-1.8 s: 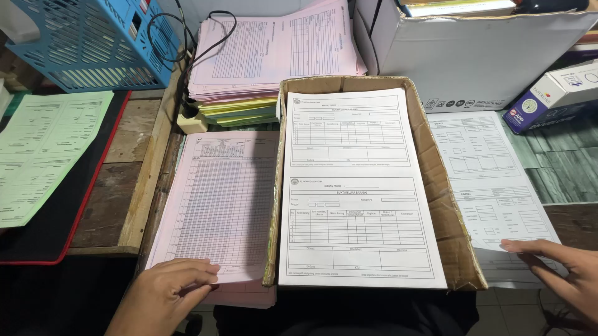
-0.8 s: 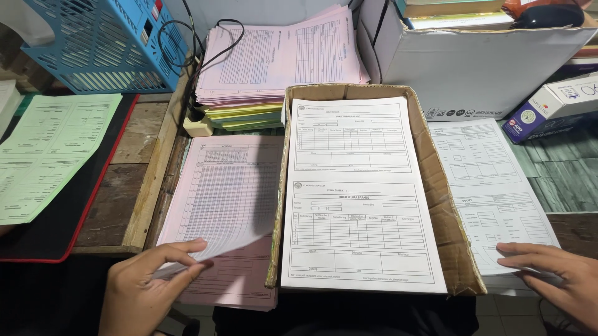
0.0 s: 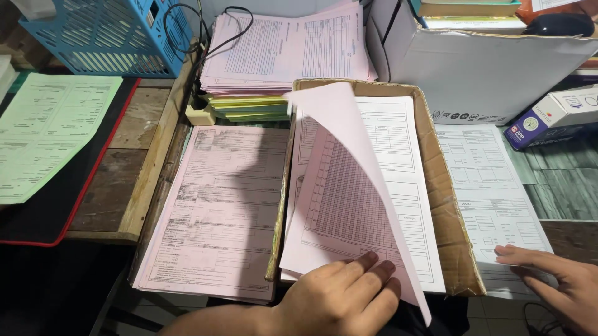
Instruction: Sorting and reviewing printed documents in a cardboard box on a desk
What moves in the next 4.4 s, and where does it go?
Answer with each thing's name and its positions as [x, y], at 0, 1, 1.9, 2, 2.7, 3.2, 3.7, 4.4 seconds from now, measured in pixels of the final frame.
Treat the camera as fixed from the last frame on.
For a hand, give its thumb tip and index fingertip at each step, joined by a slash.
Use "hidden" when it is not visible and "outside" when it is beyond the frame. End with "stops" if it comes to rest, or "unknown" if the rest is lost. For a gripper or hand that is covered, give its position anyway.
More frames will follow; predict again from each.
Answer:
white docket form: [488, 194] [438, 189] [358, 198] [359, 196] [363, 185] stops
pink form with smudged print: [217, 211] [217, 211] [217, 211] [217, 211] [217, 211] [217, 211] [217, 204] [223, 194]
left hand: [392, 283]/[383, 292] [378, 312]/[373, 310] [291, 271]/[300, 262] [293, 276]/[299, 266] [324, 309]/[278, 196] [290, 307]/[264, 204] [202, 293]/[211, 281] [179, 234]/[179, 231]
right hand: [520, 273]/[498, 260] [516, 290]/[493, 255] [450, 295]/[424, 280] [447, 293]/[427, 279] [415, 312]/[453, 211] [441, 319]/[477, 215] [479, 295]/[474, 279] [481, 296]/[479, 285]

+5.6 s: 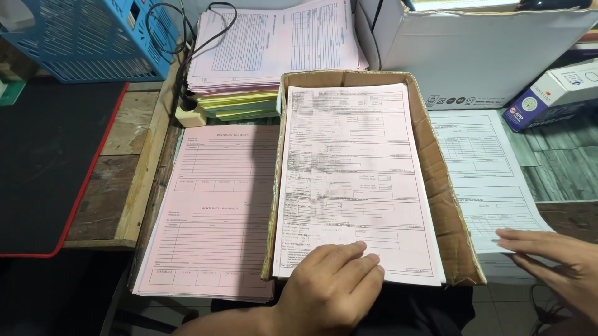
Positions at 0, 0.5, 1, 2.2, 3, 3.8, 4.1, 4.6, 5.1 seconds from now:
white form with two tables: [486, 179] [480, 187] [499, 170] [353, 195] [354, 181] stops
left hand: [375, 264]/[375, 273] [371, 296]/[366, 270] [304, 267]/[275, 209] [270, 291]/[277, 203] [251, 277]/[269, 181] [214, 298]/[222, 276] [206, 277]/[215, 263] [210, 289]/[222, 272] [203, 291]/[219, 270]
right hand: [514, 258]/[499, 241] [528, 244]/[507, 220] [504, 322]/[498, 258] [353, 317]/[335, 287] [443, 274]/[474, 232] [489, 281]/[476, 259] [518, 263]/[498, 244] [511, 282]/[484, 271] [544, 240]/[526, 222]

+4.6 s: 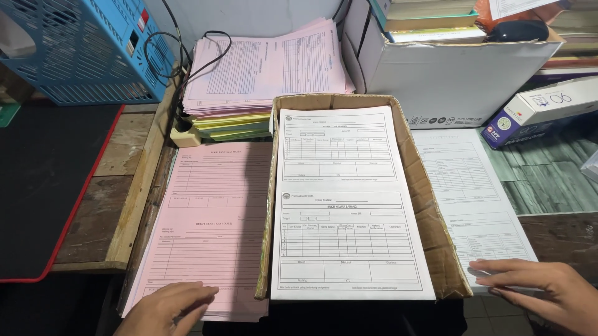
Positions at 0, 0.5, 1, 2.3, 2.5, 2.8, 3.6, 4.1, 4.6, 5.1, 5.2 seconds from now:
pink cash receipt form: [207, 224] [208, 220] [209, 226] [351, 193] [355, 196] hidden hidden hidden hidden hidden hidden
white form with logo and tables: [469, 201] [468, 196] [471, 196] [468, 184] [467, 180] [363, 191] [352, 192] stops
left hand: [204, 309]/[217, 291] [198, 311]/[214, 288] [194, 300]/[196, 281] [384, 294]/[392, 291] [390, 314]/[390, 308] [329, 334]/[317, 324] [232, 295]/[233, 208] [326, 303]/[266, 227] [328, 300]/[275, 227] [319, 297]/[264, 224] [317, 297]/[264, 221]
right hand: [501, 292]/[475, 283] [529, 251]/[511, 233] [515, 272]/[494, 249] unknown

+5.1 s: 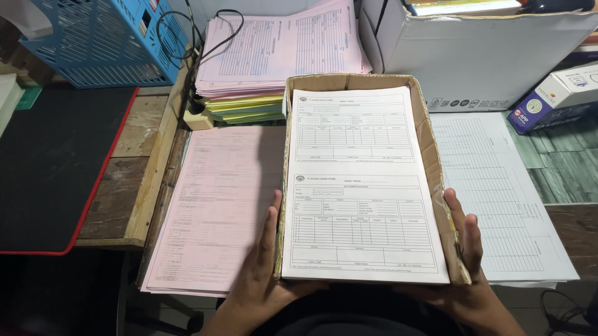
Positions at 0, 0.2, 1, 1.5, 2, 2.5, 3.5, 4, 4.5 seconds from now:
pink form with faint print: [219, 207] [219, 207] [219, 207] [221, 207] [224, 200] [209, 181] [364, 179] [364, 178] hidden
white sheet with lined table: [497, 192] [497, 192] [497, 192] [497, 192] [496, 188] [497, 185] [487, 171] [480, 161] [369, 184]
left hand: [327, 286]/[271, 211] [324, 285]/[272, 208] [226, 306]/[232, 265] [218, 305]/[220, 286] [205, 285]/[210, 274] [187, 243]/[185, 241] [373, 275]/[379, 270] [380, 297]/[371, 289] [322, 292]/[306, 260]
right hand: [398, 285]/[436, 226] [408, 288]/[458, 221] [489, 291]/[479, 254] [502, 288]/[489, 259] [527, 278]/[505, 264] [536, 263]/[520, 243] unknown

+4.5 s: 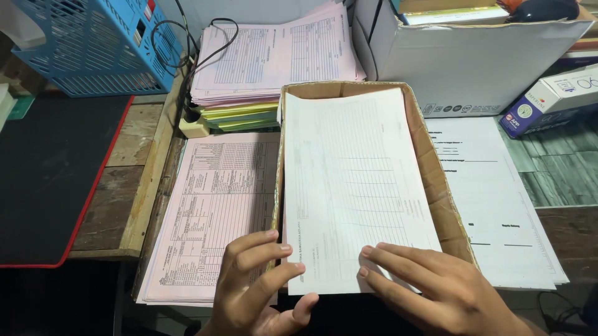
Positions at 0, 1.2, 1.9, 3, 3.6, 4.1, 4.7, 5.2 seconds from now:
pink sheet with sideways table: [215, 215] [215, 215] [215, 215] [215, 215] [217, 210] [217, 205] [342, 205] [359, 188]
white letter with bold black text: [488, 198] [488, 198] [488, 198] [488, 198] [486, 188] [488, 183] [501, 189] [492, 183]
left hand: [316, 300]/[300, 267] [313, 302]/[272, 215] [315, 308]/[302, 259] [220, 307]/[225, 286] [204, 292]/[210, 278] [181, 254]/[174, 243] [377, 284]/[381, 289] [380, 276]/[384, 272]
right hand: [377, 291]/[364, 270] [427, 308]/[442, 233] [437, 308]/[465, 227] [490, 285]/[480, 267] [538, 263]/[527, 257] [545, 257]/[525, 244] [573, 240]/[549, 214] unknown

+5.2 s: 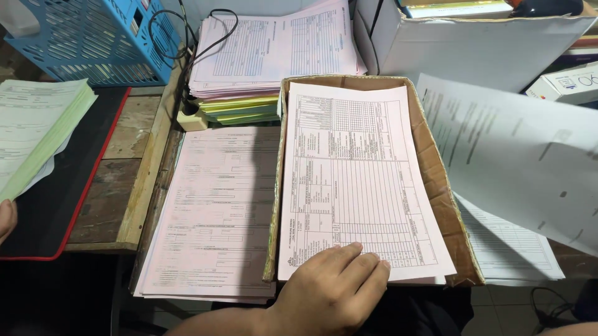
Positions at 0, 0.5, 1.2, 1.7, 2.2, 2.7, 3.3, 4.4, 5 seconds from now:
white letter with bold black text: [489, 178] [473, 166] [355, 186] [358, 179] stops
pink form with faded sections: [213, 210] [213, 210] [213, 210] [213, 210] [213, 210] [213, 210] [213, 210] [218, 199] [256, 158]
white form with fine tables: [509, 247] [509, 247] [509, 247] [509, 247] [509, 247] [509, 247] [509, 247] [483, 183] [486, 186]
left hand: [377, 270]/[381, 266] [391, 278]/[386, 281] [297, 313]/[282, 238] [258, 277]/[257, 193] [265, 292]/[264, 192] [324, 288]/[277, 199] [317, 282]/[273, 212] [213, 281]/[214, 274] [240, 266]/[249, 243]

